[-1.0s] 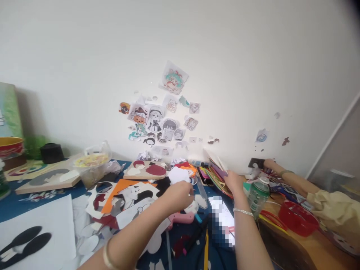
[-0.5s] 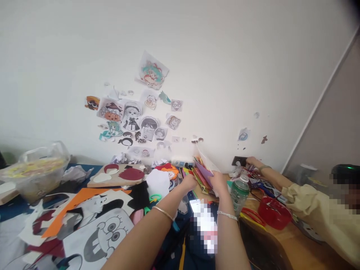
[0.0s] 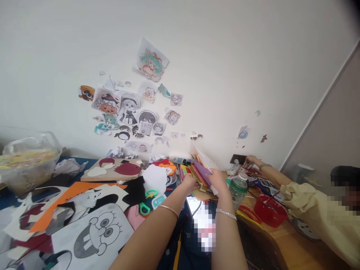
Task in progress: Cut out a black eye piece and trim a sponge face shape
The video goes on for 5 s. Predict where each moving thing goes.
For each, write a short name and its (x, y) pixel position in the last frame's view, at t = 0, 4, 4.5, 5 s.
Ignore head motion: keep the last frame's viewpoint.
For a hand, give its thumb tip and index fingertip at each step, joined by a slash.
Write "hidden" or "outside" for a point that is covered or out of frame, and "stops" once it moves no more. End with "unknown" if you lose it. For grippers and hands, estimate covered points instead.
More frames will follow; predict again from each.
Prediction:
stack of colored sheets: (202, 166) (209, 161) (205, 173) (191, 172)
yellow sheet: hidden hidden (164, 150) outside
SpongeBob face paper template: (97, 235) (97, 235) (97, 235) (87, 245)
right hand: (207, 174)/(206, 174) (216, 163)/(216, 162) (188, 170)/(188, 170) (124, 218)/(132, 202)

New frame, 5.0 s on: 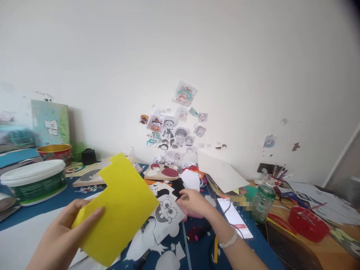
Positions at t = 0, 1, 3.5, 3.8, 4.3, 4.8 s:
yellow sheet: (119, 208) outside (133, 233) (155, 194) (149, 182) (152, 184)
SpongeBob face paper template: (168, 211) outside outside (151, 213) (152, 191) (154, 191)
left hand: (107, 204)/(97, 207) (140, 238)/(145, 226) unknown
right hand: (181, 201)/(181, 193) outside (151, 264)/(157, 226) (167, 203)/(171, 188) (189, 199)/(187, 195) (188, 194)/(185, 190)

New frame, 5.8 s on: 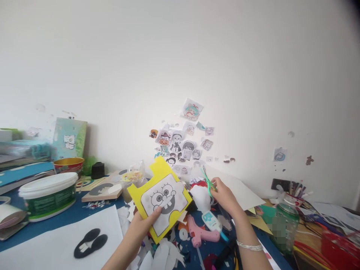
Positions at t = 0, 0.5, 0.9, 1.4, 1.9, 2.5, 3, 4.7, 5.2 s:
yellow sheet: (160, 198) (174, 209) (176, 213) (176, 212) (175, 210) (174, 210) (173, 209) (179, 204) (156, 188)
SpongeBob face paper template: (164, 202) (173, 218) (174, 220) (173, 220) (171, 220) (171, 219) (170, 218) (177, 217) (154, 195)
green scissors: (209, 184) (202, 207) (201, 206) (201, 206) (200, 209) (199, 211) (198, 210) (208, 206) (188, 225)
left hand: (164, 204)/(155, 203) (172, 216)/(163, 198) (171, 215)/(163, 200) (169, 213)/(163, 201) (167, 212)/(160, 198) stops
right hand: (211, 190)/(210, 184) (195, 211)/(195, 199) (191, 214)/(193, 200) (192, 214)/(193, 200) (190, 220)/(192, 201) (189, 220)/(192, 201) (188, 219)/(191, 203) (197, 209)/(200, 196) (177, 231)/(176, 215)

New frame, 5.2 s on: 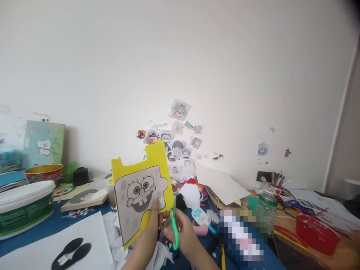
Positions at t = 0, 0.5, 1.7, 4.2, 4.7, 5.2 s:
yellow sheet: (142, 191) (149, 195) (151, 191) (160, 190) stops
SpongeBob face paper template: (140, 199) (146, 204) (147, 199) (157, 200) stops
green scissors: (174, 224) (172, 231) (172, 227) (180, 216) stops
left hand: (152, 197)/(149, 196) (159, 204)/(158, 202) (158, 201)/(154, 201) (163, 206)/(157, 203) unknown
right hand: (163, 232)/(163, 216) (158, 242)/(160, 224) (159, 239)/(161, 226) (167, 225)/(173, 202) stops

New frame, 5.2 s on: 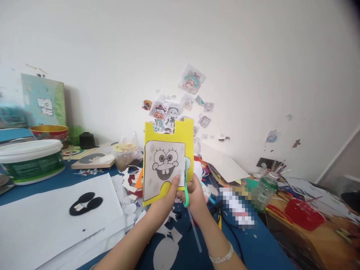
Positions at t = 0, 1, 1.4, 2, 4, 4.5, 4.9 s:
yellow sheet: (168, 160) (165, 157) (174, 172) (176, 180) (173, 176) (173, 176) (171, 174)
SpongeBob face paper template: (164, 167) (159, 158) (167, 169) (169, 178) (165, 173) (165, 173) (163, 170)
green scissors: (186, 185) (196, 199) (192, 204) (189, 212) (179, 207) (177, 207) (177, 205)
left hand: (177, 176)/(169, 170) (165, 171)/(164, 164) (167, 184)/(171, 179) (165, 195)/(171, 187) (161, 190)/(161, 188) (162, 190)/(156, 193) (159, 187)/(158, 192)
right hand: (175, 192)/(181, 171) (193, 216)/(186, 206) (191, 221)/(183, 212) (192, 237)/(183, 222) (177, 229)/(169, 211) (174, 229)/(169, 211) (172, 226)/(168, 209)

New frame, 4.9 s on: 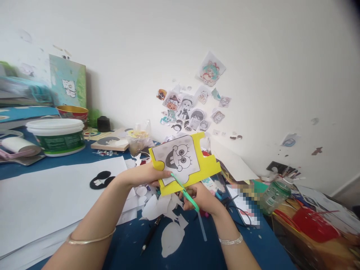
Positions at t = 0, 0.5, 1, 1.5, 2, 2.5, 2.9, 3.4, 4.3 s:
yellow sheet: (184, 164) (186, 166) (187, 165) (188, 167) (188, 166) (177, 140) (189, 148) (187, 147) hidden
SpongeBob face paper template: (176, 159) (179, 162) (179, 161) (180, 163) (180, 161) (170, 142) (180, 151) (178, 149) hidden
green scissors: (186, 194) (186, 195) (186, 194) (186, 197) (186, 194) (203, 171) (205, 172) (198, 177) hidden
left hand: (172, 174)/(170, 179) (174, 178)/(168, 180) (175, 178)/(168, 181) (175, 181)/(168, 183) (176, 178)/(171, 179) (178, 155)/(169, 170) (187, 163)/(180, 172) (186, 160)/(176, 178) unknown
right hand: (181, 212)/(177, 196) (180, 215)/(176, 189) (179, 213)/(175, 191) (177, 214)/(173, 186) (179, 212)/(175, 189) (192, 175)/(196, 167) (194, 173)/(197, 163) (192, 175)/(196, 169) unknown

